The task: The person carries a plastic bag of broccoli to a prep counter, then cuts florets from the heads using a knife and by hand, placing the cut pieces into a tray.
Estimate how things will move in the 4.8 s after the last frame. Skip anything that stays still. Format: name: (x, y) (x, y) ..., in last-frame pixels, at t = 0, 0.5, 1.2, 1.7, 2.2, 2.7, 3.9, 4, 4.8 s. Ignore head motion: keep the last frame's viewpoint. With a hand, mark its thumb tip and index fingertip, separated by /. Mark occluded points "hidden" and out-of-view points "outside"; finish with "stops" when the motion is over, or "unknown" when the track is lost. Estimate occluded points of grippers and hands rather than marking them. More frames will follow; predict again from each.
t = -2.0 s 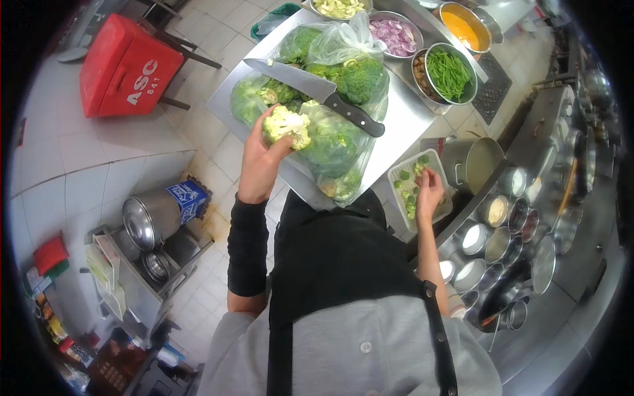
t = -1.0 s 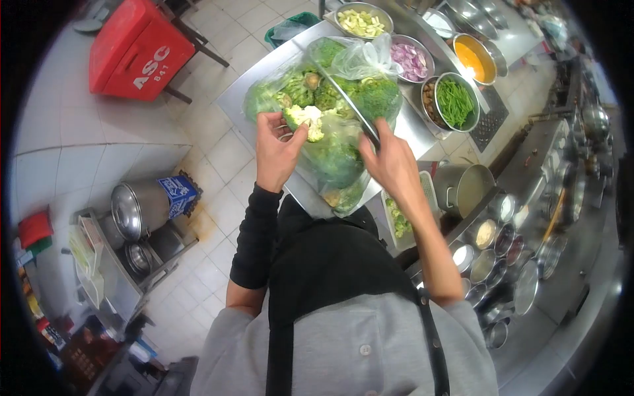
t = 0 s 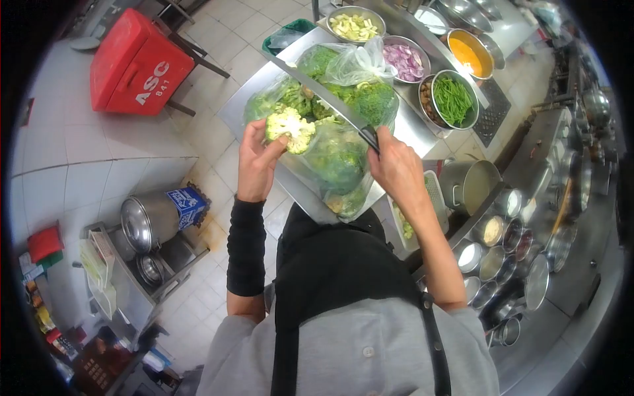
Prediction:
large black-handled kitchen knife: (335, 104) (332, 111) (383, 126) (383, 126) (383, 126) (383, 126) (372, 136) (355, 135) (352, 132)
pale trimmed broccoli chunk: (290, 131) (295, 126) (360, 135) (350, 114) (350, 131) (322, 143) (342, 147) stops
left hand: (283, 139)/(272, 119) (291, 138)/(290, 108) (365, 145)/(351, 114) (358, 127)/(344, 99) (343, 131)/(349, 111) (322, 147)/(315, 122) (331, 156)/(328, 145) stops
right hand: (370, 151)/(380, 140) (366, 145)/(369, 131) (370, 157)/(379, 149) (397, 177)/(406, 171) (419, 215)/(419, 209) (407, 174)/(410, 167) (379, 193)/(391, 186) (372, 196)/(387, 190) (366, 194)/(383, 198)

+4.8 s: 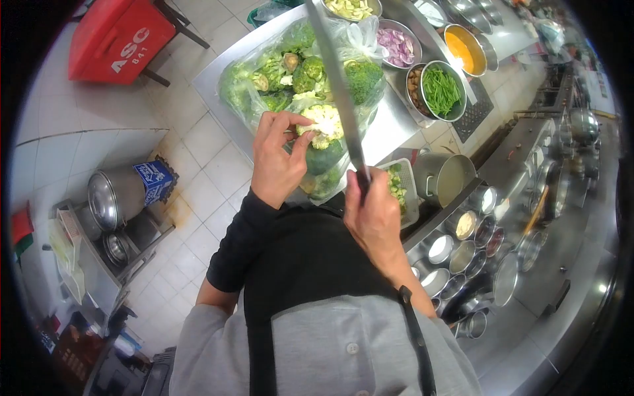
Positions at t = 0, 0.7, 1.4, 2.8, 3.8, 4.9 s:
large black-handled kitchen knife: (343, 104) (333, 114) (367, 104) (339, 113) (348, 106) (327, 122)
pale trimmed broccoli chunk: (321, 126) (300, 115) (322, 104) (320, 128) (322, 126) (312, 121)
left hand: (309, 133)/(308, 123) (282, 119)/(282, 108) (314, 115)/(316, 94) (319, 137)/(320, 121) (311, 135)/(310, 118) (298, 127)/(295, 112)
right hand: (345, 176)/(363, 181) (343, 169)/(359, 175) (363, 166)/(373, 164) (351, 180)/(365, 187) (356, 171)/(371, 178) (341, 171)/(356, 177)

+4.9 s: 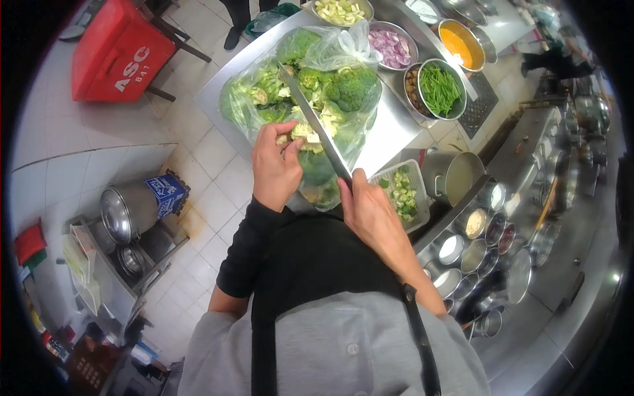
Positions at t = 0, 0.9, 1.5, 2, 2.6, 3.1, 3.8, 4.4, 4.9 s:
large black-handled kitchen knife: (320, 134) (329, 141) (384, 140) (376, 140) (385, 148) (396, 159) (382, 155) (387, 144) (390, 136)
pale trimmed broccoli chunk: (309, 133) (311, 139) (328, 114) (312, 104) (404, 200) (401, 215) hidden hidden hidden
left hand: (296, 139)/(292, 125) (293, 144)/(295, 132) (339, 125)/(319, 97) (328, 107)/(320, 94) (441, 232)/(460, 185) (425, 361)/(430, 354) (434, 366)/(435, 360) (369, 181)/(375, 183) (280, 136)/(287, 128)
right hand: (340, 181)/(356, 184) (339, 178)/(348, 189) (375, 179)/(385, 169) (362, 167)/(371, 156) (421, 187)/(413, 170) (407, 214)/(402, 214) (363, 173)/(367, 170) (351, 174)/(367, 165) (383, 178)/(396, 170)

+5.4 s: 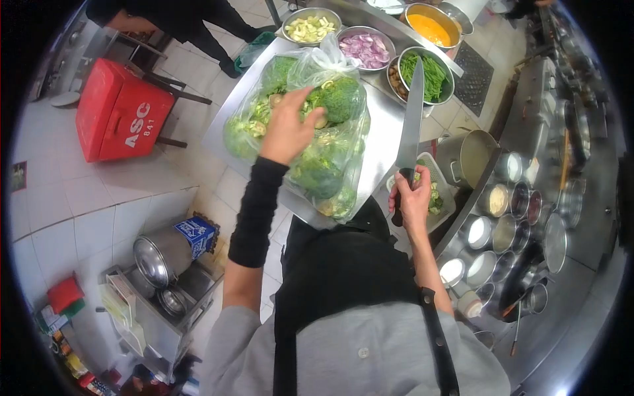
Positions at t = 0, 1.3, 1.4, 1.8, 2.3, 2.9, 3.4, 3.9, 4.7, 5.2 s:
large black-handled kitchen knife: (409, 139) (363, 116) (348, 118) (351, 129) (333, 111) (332, 92) (347, 64) (321, 119) (293, 144) (263, 143)
green broccoli head with stalk: (340, 99) (276, 113) (276, 114) (260, 111) (279, 106) (287, 117) (271, 134) (268, 133) (282, 121) (273, 123)
left hand: (316, 114)/(308, 87) (284, 121)/(251, 98) (297, 129)/(256, 93) (261, 108)/(245, 96) (273, 103)/(270, 98) (299, 134)/(253, 115) (270, 142)/(248, 143) (258, 144)/(241, 125) (259, 117)/(256, 108) (250, 112)/(255, 99)
right hand: (397, 174)/(408, 169) (376, 174)/(383, 165) (370, 177)/(377, 167) (374, 180)/(383, 169) (368, 170)/(377, 163) (364, 148)/(369, 143) (368, 123)/(370, 117) (362, 164)/(367, 156) (372, 196)/(361, 157) (360, 201)/(340, 163)

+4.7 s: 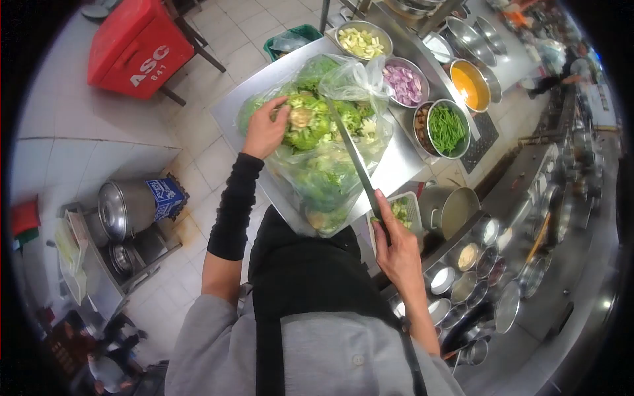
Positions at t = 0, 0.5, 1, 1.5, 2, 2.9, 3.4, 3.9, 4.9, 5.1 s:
large black-handled kitchen knife: (358, 166) (337, 165) (335, 159) (341, 160) (368, 164) (361, 168) (342, 150) (353, 135) (349, 156) (348, 164)
left hand: (287, 109)/(286, 98) (281, 100)/(291, 90) (281, 102)/(289, 93) (282, 101)/(287, 92) (321, 111)/(327, 101) (294, 132)/(278, 99) (287, 128)/(291, 105) (280, 134)/(288, 109) (282, 129)/(278, 95) (281, 130)/(283, 103)
right hand: (375, 226)/(381, 189) (364, 228)/(362, 188) (365, 223)/(356, 179) (367, 227)/(367, 185) (375, 221)/(386, 184) (363, 223)/(369, 207) (376, 215)/(354, 171) (378, 189)/(362, 141) (378, 225)/(366, 184) (380, 225)/(364, 184)

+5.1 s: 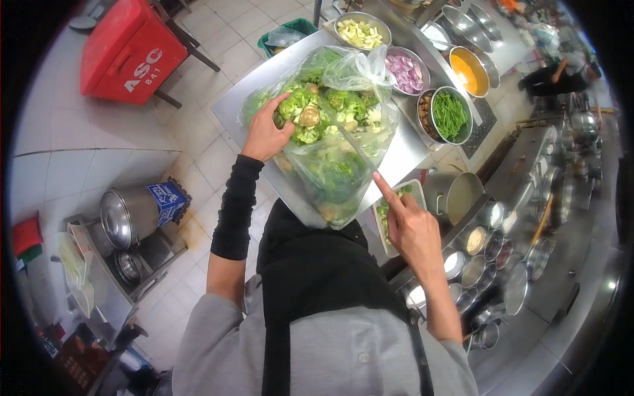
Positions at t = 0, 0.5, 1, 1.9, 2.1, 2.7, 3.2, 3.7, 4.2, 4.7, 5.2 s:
large black-handled kitchen knife: (361, 153) (362, 126) (367, 143) (351, 150) (357, 153) (336, 161) (327, 141) (331, 150) (374, 150) (348, 160) (356, 144)
small broccoli floret: hidden hidden hidden hidden hidden hidden hidden (284, 117) (276, 115) (268, 114) hidden
left hand: (288, 123)/(288, 96) (288, 122)/(288, 94) (296, 117)/(283, 99) (310, 125)/(291, 102) (305, 116)/(288, 97) (294, 122)/(285, 111) (292, 114)/(282, 106) (277, 116)/(274, 109) (320, 129)/(295, 95) (287, 117)/(290, 93) (309, 117)/(306, 100)
right hand: (394, 212)/(378, 172) (392, 180)/(375, 136) (382, 202)/(384, 163) (372, 210)/(376, 184) (377, 211)/(381, 169) (373, 225)/(360, 174) (365, 212)/(347, 157) (376, 213)/(359, 160) (397, 211)/(395, 166) (385, 225)/(373, 179) (390, 207)/(378, 161)

